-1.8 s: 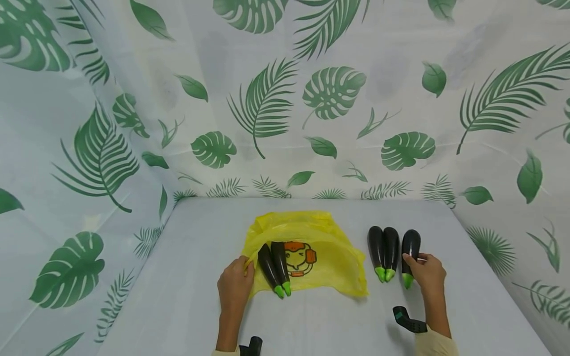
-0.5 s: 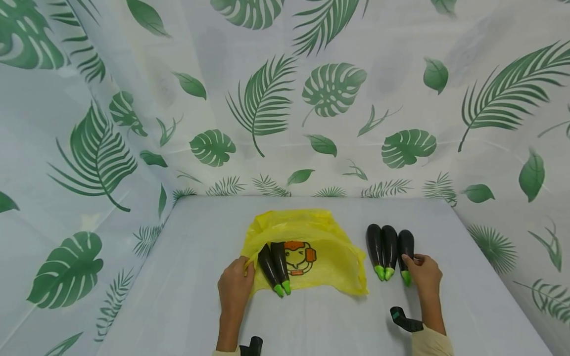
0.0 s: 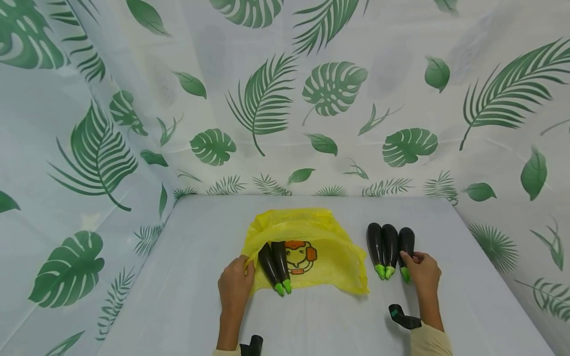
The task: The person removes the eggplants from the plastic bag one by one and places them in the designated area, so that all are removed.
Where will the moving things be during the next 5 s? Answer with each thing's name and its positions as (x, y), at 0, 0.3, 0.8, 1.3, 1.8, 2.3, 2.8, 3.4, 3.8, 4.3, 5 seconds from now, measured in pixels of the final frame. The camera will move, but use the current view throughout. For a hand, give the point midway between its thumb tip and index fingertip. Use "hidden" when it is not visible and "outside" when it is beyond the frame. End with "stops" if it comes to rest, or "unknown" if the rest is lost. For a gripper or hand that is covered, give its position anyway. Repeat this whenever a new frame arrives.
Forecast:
right hand: (419, 253) (419, 254) (420, 255) (425, 253) (423, 229) (362, 231) (312, 263) (310, 263) (306, 263) (302, 261) (294, 263)

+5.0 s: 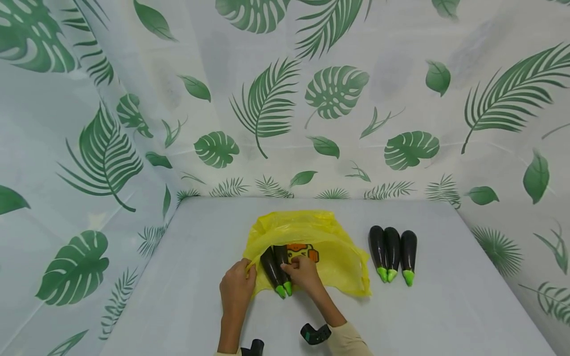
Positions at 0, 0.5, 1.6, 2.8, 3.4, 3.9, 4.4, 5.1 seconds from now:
dark purple eggplant: (283, 265) (283, 266) (283, 265) (286, 267) (292, 271) (296, 276) (295, 281) (294, 281)
right hand: (296, 264) (294, 267) (293, 264) (294, 267) (303, 271) (306, 276) (306, 283) (306, 282)

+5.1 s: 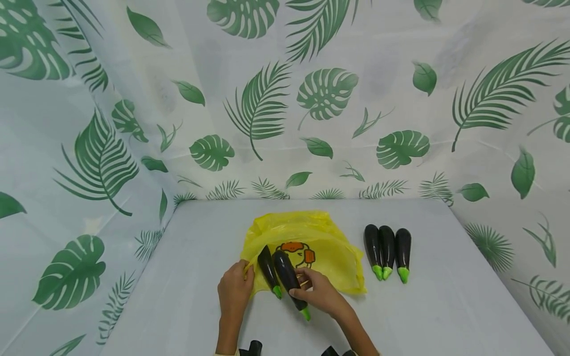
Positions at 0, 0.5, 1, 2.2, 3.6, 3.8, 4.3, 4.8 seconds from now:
dark purple eggplant: (289, 280) (300, 267) (326, 248) (392, 239) (427, 260) (427, 261) (422, 260) (419, 258)
right hand: (301, 281) (311, 268) (336, 251) (402, 242) (435, 262) (436, 263) (434, 262) (430, 260)

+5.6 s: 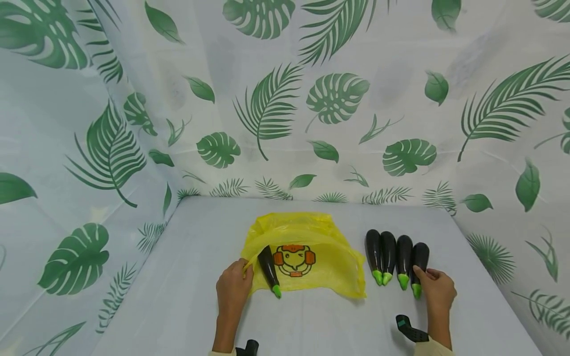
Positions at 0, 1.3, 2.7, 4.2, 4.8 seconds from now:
right hand: (431, 268) (413, 242) (301, 281) (283, 279) (282, 277)

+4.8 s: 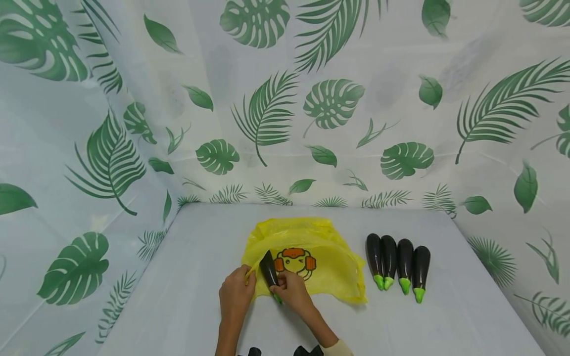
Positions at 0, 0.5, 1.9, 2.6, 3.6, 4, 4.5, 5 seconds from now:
dark purple eggplant: (270, 274) (270, 274) (281, 275) (284, 277) (289, 271) (307, 258) (349, 240) (389, 240)
right hand: (282, 282) (283, 283) (296, 286) (301, 289) (308, 286) (326, 271) (364, 255) (403, 255)

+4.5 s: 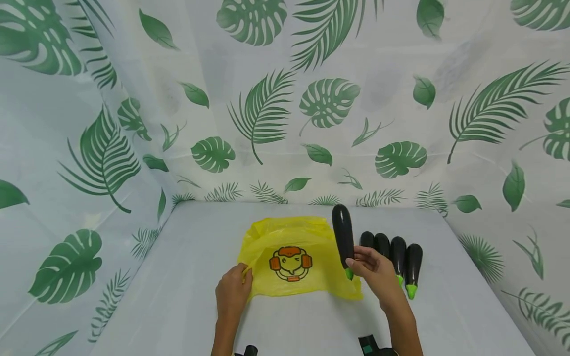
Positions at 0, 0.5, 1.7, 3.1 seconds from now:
dark purple eggplant: (344, 237) (383, 238) (438, 270) (430, 270)
right hand: (359, 252) (396, 252) (447, 283) (439, 283)

